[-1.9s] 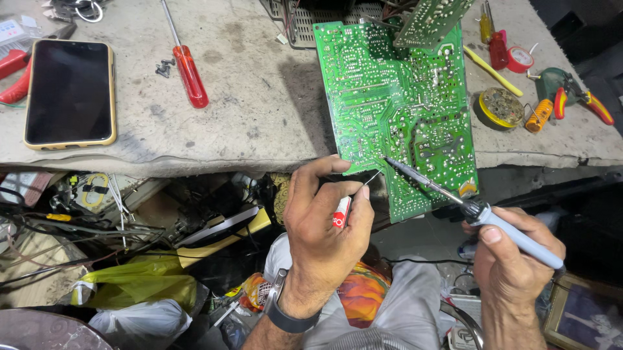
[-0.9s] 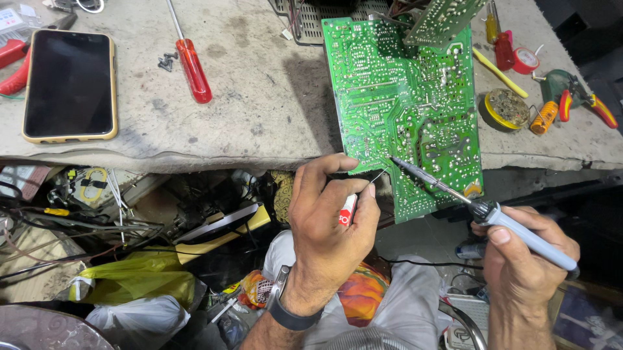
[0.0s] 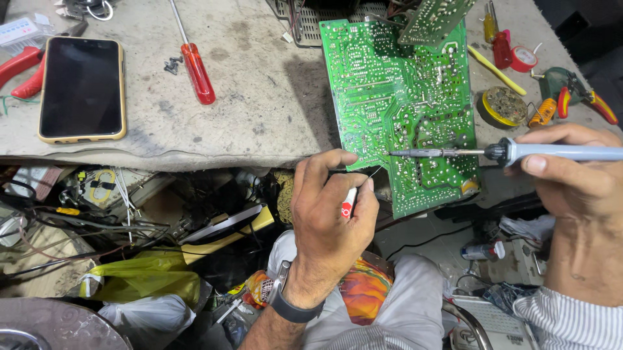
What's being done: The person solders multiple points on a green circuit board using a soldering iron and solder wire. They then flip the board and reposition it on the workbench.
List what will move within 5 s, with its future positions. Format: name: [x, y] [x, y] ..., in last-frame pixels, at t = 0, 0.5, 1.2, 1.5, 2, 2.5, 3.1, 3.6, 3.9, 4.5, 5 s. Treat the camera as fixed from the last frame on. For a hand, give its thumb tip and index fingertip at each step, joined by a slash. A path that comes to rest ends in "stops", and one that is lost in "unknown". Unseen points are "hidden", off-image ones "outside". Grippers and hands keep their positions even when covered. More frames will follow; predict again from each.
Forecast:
soldering iron with gray-blue handle: [498, 152] [491, 133] [480, 150] [528, 150] [532, 184] [518, 197] [512, 193] [508, 173] [503, 172] stops
left hand: [367, 185]/[360, 180] [365, 181]/[359, 177] [361, 183]/[354, 179] [360, 182]/[353, 179] [357, 184]/[354, 179] [361, 177]/[356, 171] [360, 172]/[353, 168] [378, 168]/[377, 161] [378, 167]/[377, 159] stops
right hand: [534, 163]/[527, 150] [527, 140]/[518, 126] [511, 157]/[505, 151] [562, 163]/[550, 164] [560, 199]/[547, 191] [550, 213]/[538, 207] [544, 210]/[533, 205] [551, 186]/[533, 191] [539, 183]/[529, 181] [536, 184]/[529, 184] [532, 196]/[541, 177]

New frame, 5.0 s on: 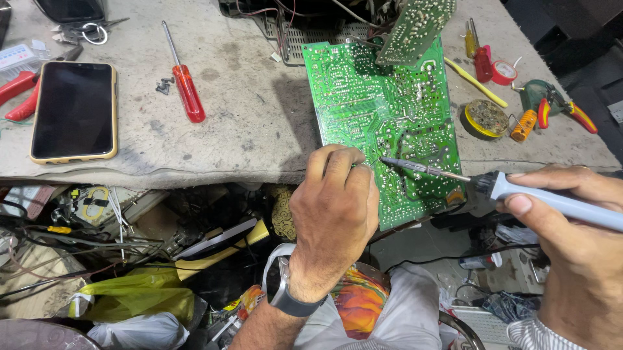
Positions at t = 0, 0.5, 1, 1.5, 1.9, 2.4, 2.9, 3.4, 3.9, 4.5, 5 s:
soldering iron with gray-blue handle: [486, 184] [469, 202] [464, 199] [464, 197] [486, 187] [499, 197] [480, 197] [477, 198] [475, 199] [468, 206] [481, 210]
left hand: [369, 178]/[367, 170] [371, 177]/[367, 167] [355, 183]/[350, 180] [346, 189]/[341, 184] [353, 188]/[347, 185] [372, 180]/[365, 176] [372, 181]/[368, 171] [373, 180]/[369, 170] [373, 177]/[369, 168] [371, 178]/[364, 178] [364, 184]/[358, 179]
right hand: [515, 205]/[523, 186] [501, 249]/[488, 223] [516, 264]/[477, 230] [499, 245]/[470, 223] [498, 216]/[517, 199] [521, 222]/[534, 209] [503, 216]/[511, 196] [501, 222]/[507, 204] [497, 221]/[505, 199] [492, 247]/[482, 231] [507, 237]/[516, 216]

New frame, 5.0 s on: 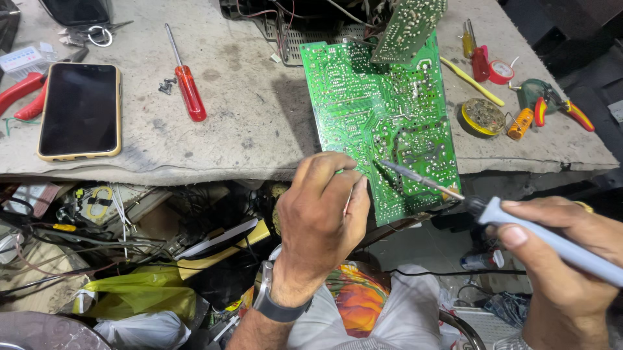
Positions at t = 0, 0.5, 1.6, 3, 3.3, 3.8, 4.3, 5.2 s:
soldering iron with gray-blue handle: [479, 207] [523, 215] [494, 214] [476, 205] [469, 203] [465, 200] [469, 199] [464, 190]
red and white solder wire pack: [347, 204] [317, 220] [321, 203] [336, 201] [340, 199] [342, 198] [344, 197] [332, 197]
left hand: [363, 182]/[356, 177] [333, 200]/[329, 192] [340, 187]/[330, 184] [351, 186]/[344, 183] [352, 185]/[345, 179] [353, 183]/[345, 178] [355, 184]/[348, 178] [349, 183]/[339, 179]
right hand: [505, 234]/[514, 213] [562, 248]/[555, 236] [530, 239]/[528, 228] [515, 219]/[505, 212] [505, 215]/[497, 205] [500, 212]/[492, 202] [494, 215]/[497, 201] [493, 204]/[493, 192]

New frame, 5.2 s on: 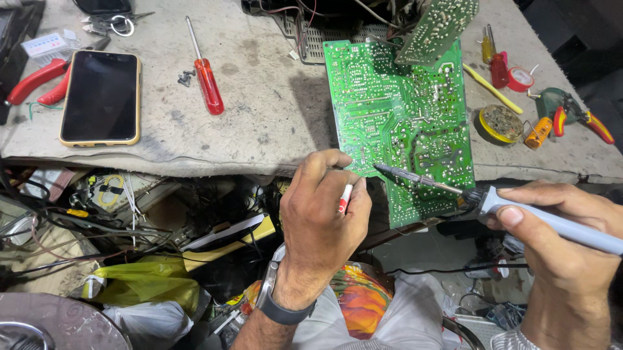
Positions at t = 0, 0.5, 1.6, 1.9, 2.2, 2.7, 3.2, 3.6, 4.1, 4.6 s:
soldering iron with gray-blue handle: [478, 197] [510, 190] [476, 195] [481, 186] [486, 165] [484, 174] [484, 174] [483, 174] [506, 175] [493, 197]
red and white solder wire pack: [345, 198] [342, 199] [338, 195] [266, 139] [267, 129] [276, 138] stops
left hand: [362, 184]/[353, 180] [358, 185]/[351, 181] [356, 178]/[348, 175] [287, 119]/[281, 121] [284, 115]/[277, 116] [287, 124]/[280, 122] [287, 126]/[279, 124] stops
right hand: [507, 213]/[509, 201] [549, 205]/[537, 198] [506, 208]/[503, 198] [511, 207]/[514, 190] [524, 181]/[517, 156] [521, 191]/[518, 166] [518, 190]/[515, 165] [522, 191]/[518, 169] [545, 197]/[547, 183] [520, 221]/[533, 206]

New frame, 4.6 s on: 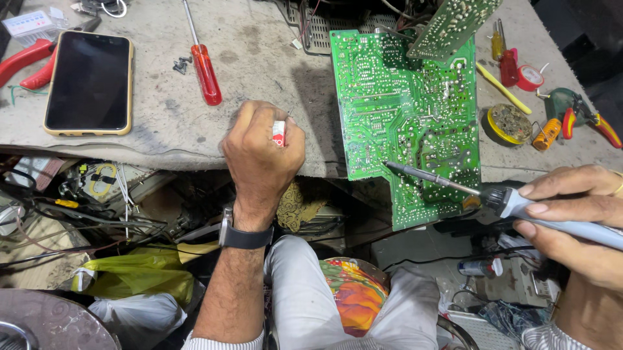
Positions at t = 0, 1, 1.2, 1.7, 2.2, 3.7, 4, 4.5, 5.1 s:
soldering iron with gray-blue handle: [496, 198] [492, 195] [492, 187] [491, 181] [488, 182] [540, 182] [547, 189] [583, 177] [554, 182]
right hand: [523, 224]/[538, 210] [520, 218]/[531, 204] [522, 206]/[531, 189] [518, 199]/[529, 188] [516, 200]/[527, 186] [570, 210]/[585, 197] [584, 219]/[586, 204] outside/[617, 200] [585, 214]/[587, 205]

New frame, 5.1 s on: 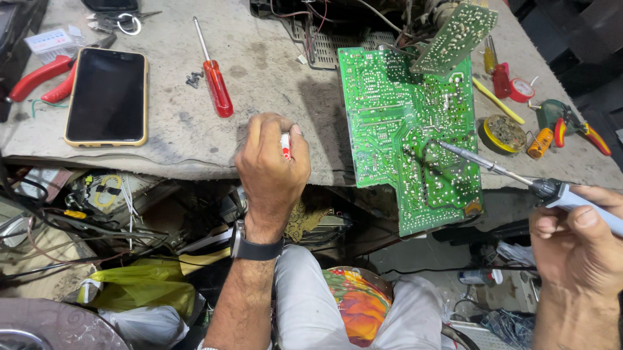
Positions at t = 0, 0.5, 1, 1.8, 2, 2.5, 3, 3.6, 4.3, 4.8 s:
soldering iron with gray-blue handle: [547, 190] [530, 186] [510, 181] [491, 169] [487, 169] [479, 170] [482, 161] [483, 146] [474, 149] [471, 146]
red and white solder wire pack: [285, 147] [285, 152] [280, 165] [353, 192] [355, 194] [358, 194] [359, 194] [362, 193] [332, 199] [307, 192]
left hand: [295, 130]/[288, 126] [294, 139]/[287, 135] [305, 150]/[301, 148] [365, 177]/[359, 172] [366, 177]/[360, 173] [367, 179]/[361, 175] [367, 179]/[363, 175] [367, 178]/[363, 174] [353, 186]/[344, 182] [325, 172]/[318, 170]
right hand: [579, 219]/[580, 211] [567, 218]/[562, 207] [564, 197]/[536, 196] [535, 179]/[536, 179] [532, 177]/[533, 179] [521, 176]/[522, 180] [522, 156]/[521, 167] [517, 132]/[529, 143] [502, 145]/[525, 153] [499, 142]/[521, 147]

